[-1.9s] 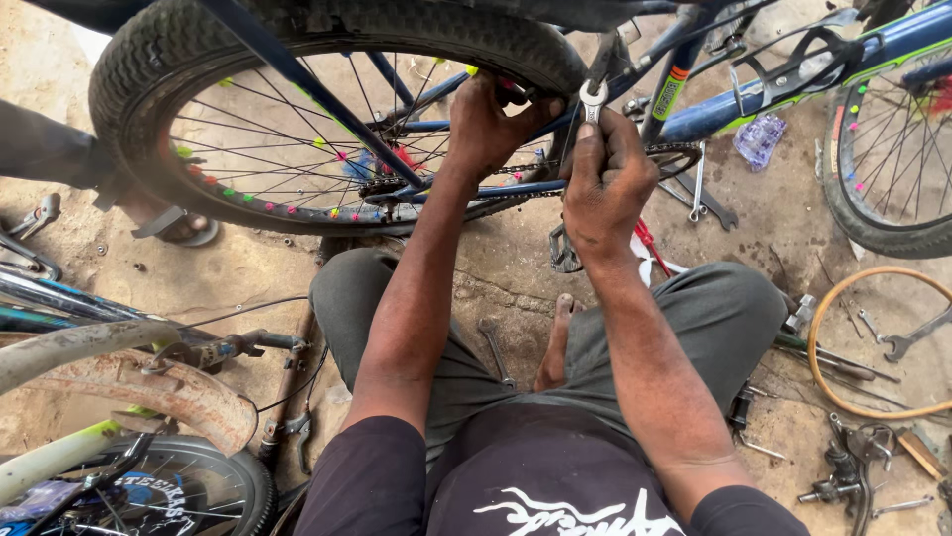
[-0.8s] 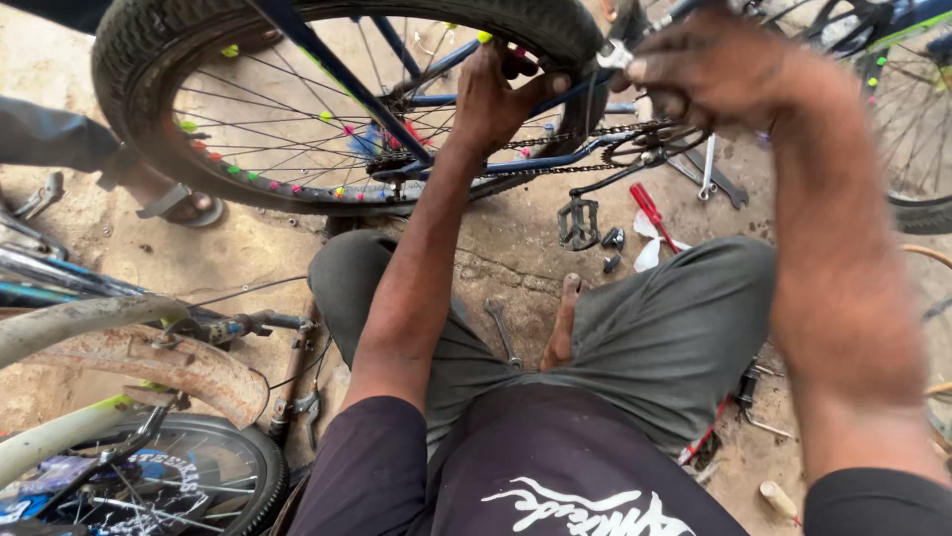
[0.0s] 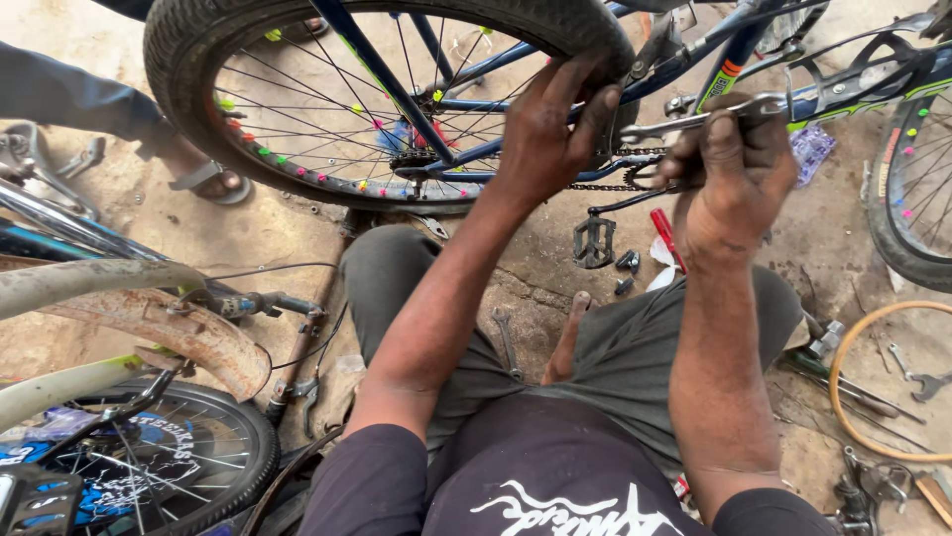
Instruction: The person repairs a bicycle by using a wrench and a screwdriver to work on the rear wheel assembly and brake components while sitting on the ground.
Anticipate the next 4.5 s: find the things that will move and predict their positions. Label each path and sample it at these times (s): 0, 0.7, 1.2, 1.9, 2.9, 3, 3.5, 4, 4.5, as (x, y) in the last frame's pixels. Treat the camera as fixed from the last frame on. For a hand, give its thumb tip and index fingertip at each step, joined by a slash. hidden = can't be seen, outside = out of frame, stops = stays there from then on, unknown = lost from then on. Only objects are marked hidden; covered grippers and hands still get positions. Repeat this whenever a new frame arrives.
small silver open-ended wrench: (705, 119) (642, 116) (618, 111) (735, 125) (669, 156) (656, 160) (618, 147) (692, 92) (626, 152)
left hand: (613, 94)/(600, 62) (609, 67)/(604, 46) (602, 67)/(602, 52) (602, 61)/(599, 51) (567, 77)/(558, 69) (574, 85)/(567, 76) (597, 100)/(596, 84) (610, 106)/(606, 83) (605, 101)/(602, 89)
right hand: (716, 121)/(706, 119) (636, 133)/(641, 113) (615, 122)/(623, 104) (762, 111)/(761, 103) (673, 157)/(686, 145) (666, 155)/(676, 145) (610, 160)/(620, 152) (738, 104)/(740, 106) (616, 174)/(625, 176)

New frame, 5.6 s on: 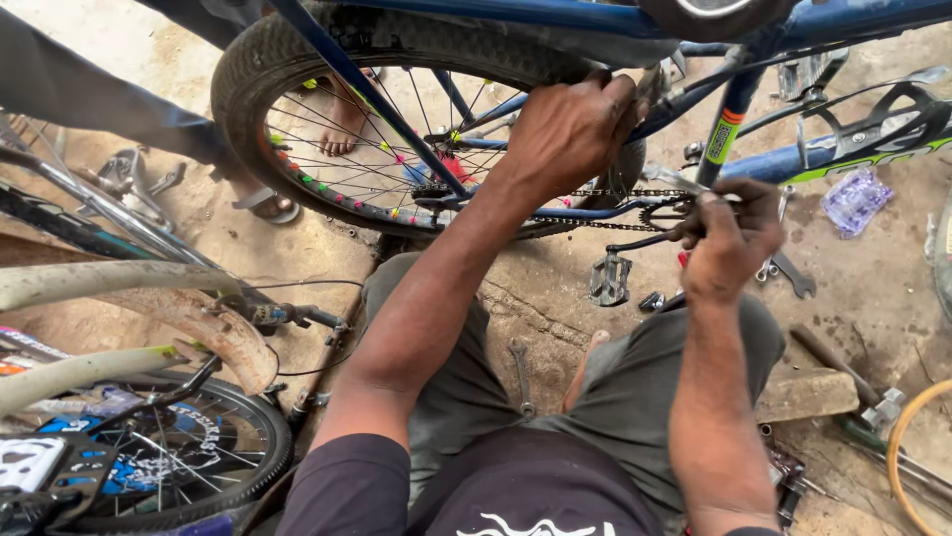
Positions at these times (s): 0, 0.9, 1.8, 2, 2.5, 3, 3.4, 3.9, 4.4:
small silver open-ended wrench: (693, 188) (653, 197) (755, 190) (704, 177) (688, 168) (697, 157) (675, 153) hidden hidden
left hand: (640, 105)/(616, 107) (610, 89)/(585, 115) (584, 140)/(561, 130) (577, 118)/(570, 137) (589, 127)/(575, 142) (565, 116)/(554, 129) (561, 113)/(552, 128) (555, 113)/(548, 127) (566, 115)/(554, 130)
right hand: (714, 191)/(725, 181) (667, 197)/(672, 188) (782, 213)/(776, 199) (730, 195)/(719, 181) (711, 187)/(702, 173) (708, 173)/(704, 157) (676, 167)/(677, 140) unknown

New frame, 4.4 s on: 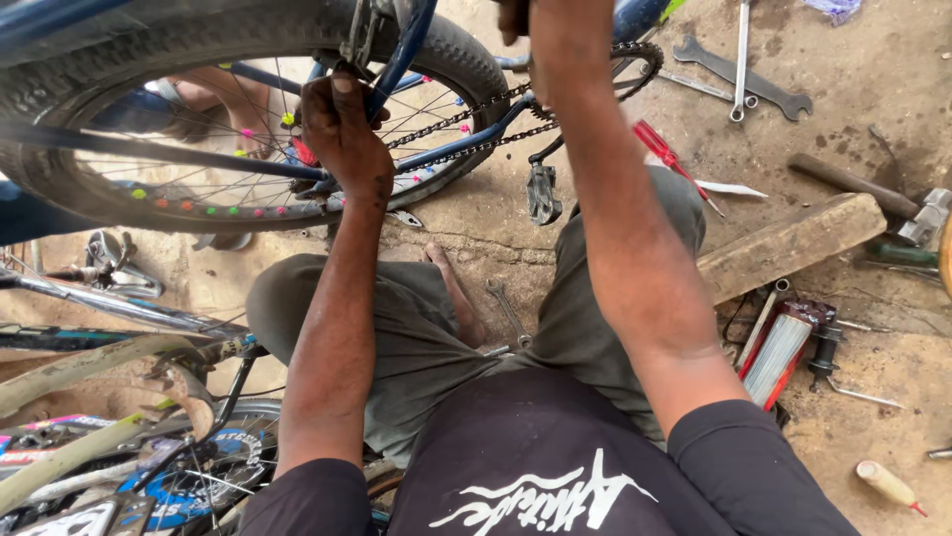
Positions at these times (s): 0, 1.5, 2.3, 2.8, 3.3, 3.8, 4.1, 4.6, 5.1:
small silver open-ended wrench: hidden hidden (436, 48) hidden hidden hidden hidden (452, 65) hidden
right hand: outside (477, 22)/(470, 21) (440, 73)/(444, 62) (450, 28)/(446, 30) outside/(498, 5) (493, 13)/(481, 37) (462, 48)/(449, 56) (443, 71)/(431, 51) outside

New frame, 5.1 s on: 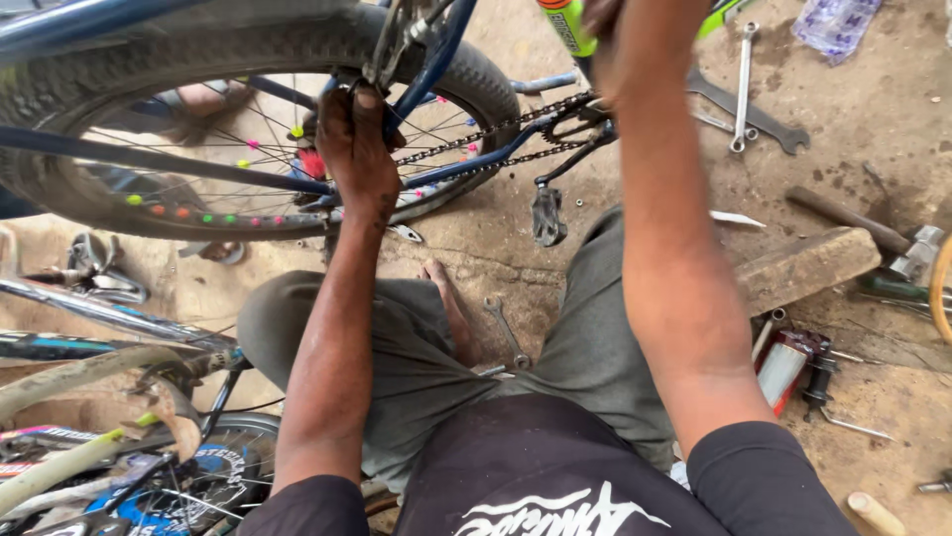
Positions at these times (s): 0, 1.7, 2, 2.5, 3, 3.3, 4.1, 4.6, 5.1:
small silver open-ended wrench: hidden hidden (500, 51) hidden hidden hidden (722, 3) (608, 3) (561, 17)
left hand: (359, 84)/(371, 98) (366, 80)/(376, 102) (374, 89)/(374, 103) (390, 125)/(384, 117) (376, 150)/(372, 134) (383, 127)/(387, 121) (368, 38)/(411, 81) (383, 64)/(413, 107) (391, 70)/(420, 105)
right hand: outside (714, 9)/outside (658, 149)/(655, 140) (516, 134)/(528, 130) (490, 140)/(498, 141) (544, 176)/(551, 177) outside outside (577, 7)/outside

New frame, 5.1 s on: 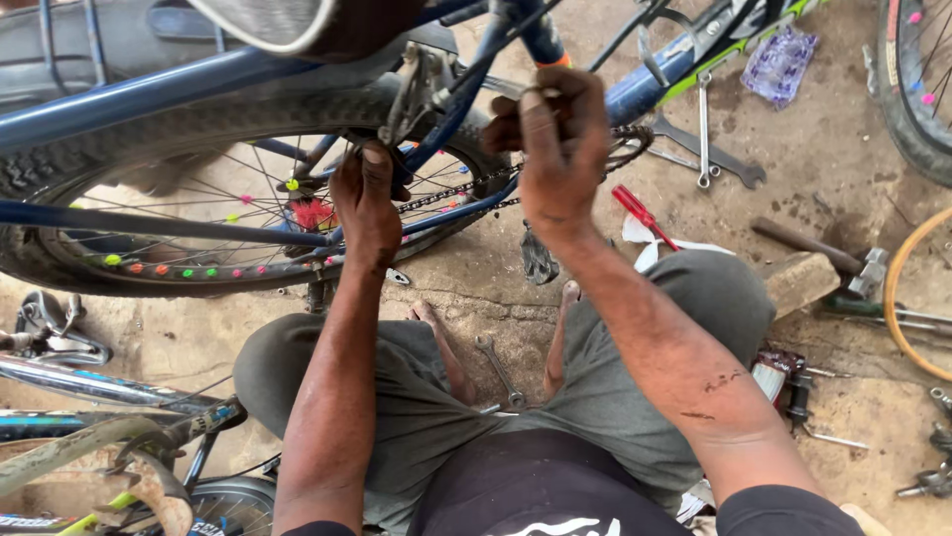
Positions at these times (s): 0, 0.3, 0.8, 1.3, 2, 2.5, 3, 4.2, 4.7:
small silver open-ended wrench: (518, 92) (489, 110) (508, 62) (515, 114) (591, 201) (611, 174) (550, 133) (460, 119) (477, 93)
right hand: (534, 95)/(538, 75) (517, 127)/(511, 109) (554, 44)/(530, 45) (563, 126)/(547, 113) (640, 207)/(618, 201) (633, 140)/(619, 142) (564, 141)/(551, 134) (486, 125)/(475, 98) (510, 93)/(489, 84)

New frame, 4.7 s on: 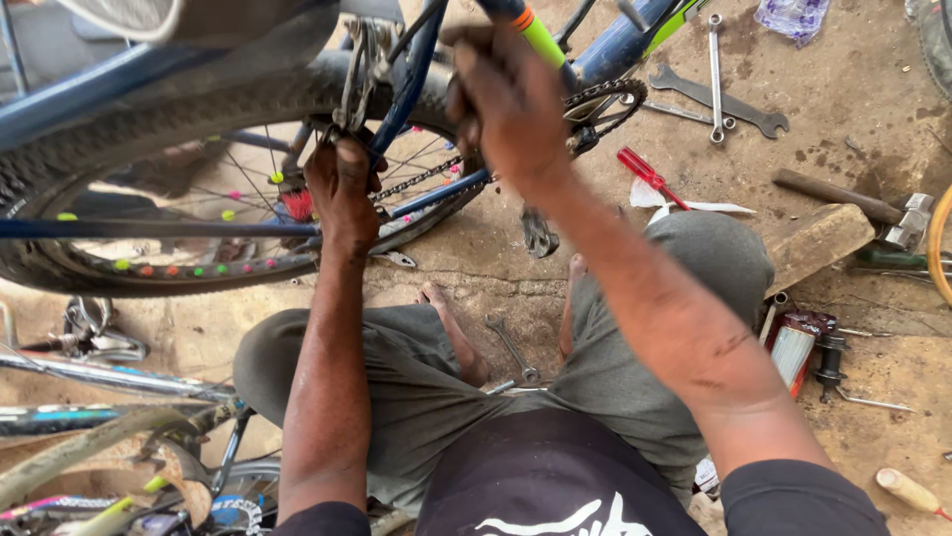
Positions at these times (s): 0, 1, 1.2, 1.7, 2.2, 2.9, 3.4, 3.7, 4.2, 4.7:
small silver open-ended wrench: (451, 60) (472, 47) (459, 78) (448, 124) (445, 125) (441, 127) (442, 123) (454, 97) (454, 82) (458, 74)
left hand: (346, 140)/(369, 156) (338, 137)/(370, 159) (334, 135)/(370, 154) (338, 138)/(371, 157) (329, 132)/(371, 153) (323, 137)/(369, 156) (327, 137)/(371, 157) stops
right hand: (460, 56)/(442, 48) (510, 45)/(497, 35) (483, 89)/(478, 75) (445, 135)/(437, 118) (515, 9)/(499, 15) (452, 148)/(440, 121) (446, 143)/(441, 110) (461, 118)/(444, 81) (468, 92)/(447, 74) (464, 83)/(444, 49)

